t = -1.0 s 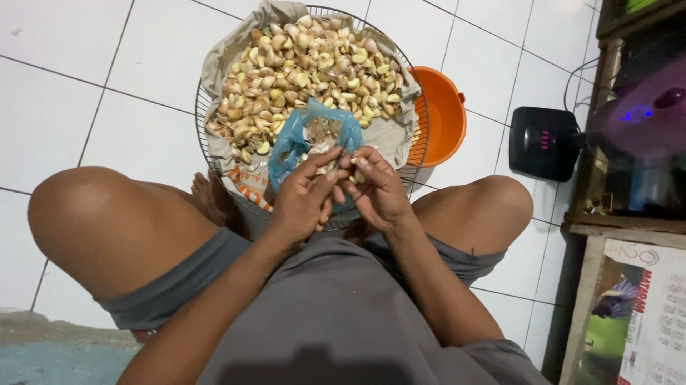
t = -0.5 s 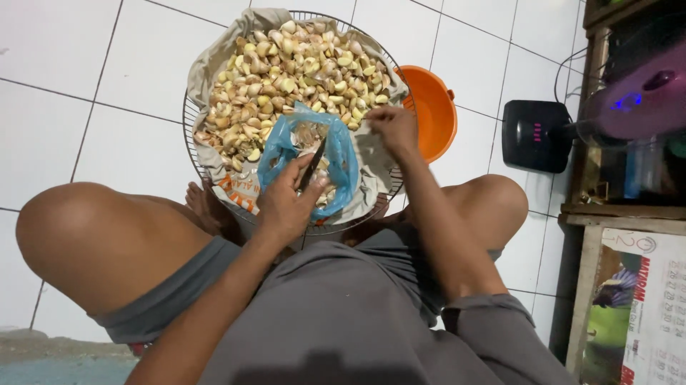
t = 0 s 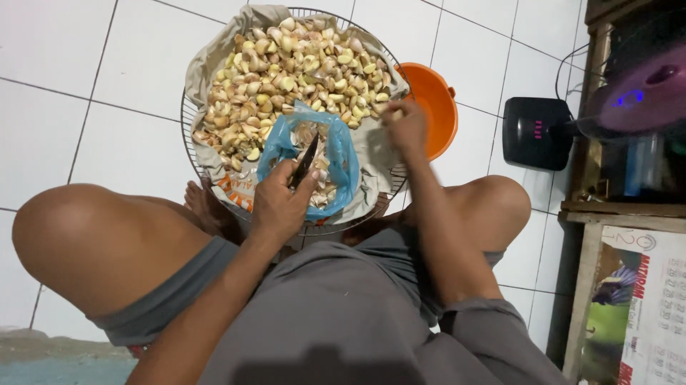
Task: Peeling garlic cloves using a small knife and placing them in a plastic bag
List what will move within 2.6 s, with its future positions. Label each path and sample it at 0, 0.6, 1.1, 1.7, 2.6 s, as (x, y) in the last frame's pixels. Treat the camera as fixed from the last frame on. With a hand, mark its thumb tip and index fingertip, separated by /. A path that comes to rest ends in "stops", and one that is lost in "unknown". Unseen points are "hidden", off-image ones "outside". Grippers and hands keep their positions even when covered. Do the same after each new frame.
small dark knife: (304, 163) (307, 162) (318, 162) (315, 154) (313, 154)
garlic clove: hidden (375, 98) (358, 104) (340, 149) hidden
left hand: (313, 172)/(308, 177) (314, 178)/(313, 170) (319, 173)/(312, 135) stops
right hand: (382, 115)/(384, 107) (379, 99)/(377, 90) (355, 110)/(364, 98) (336, 155)/(346, 141) (374, 114)/(375, 111)

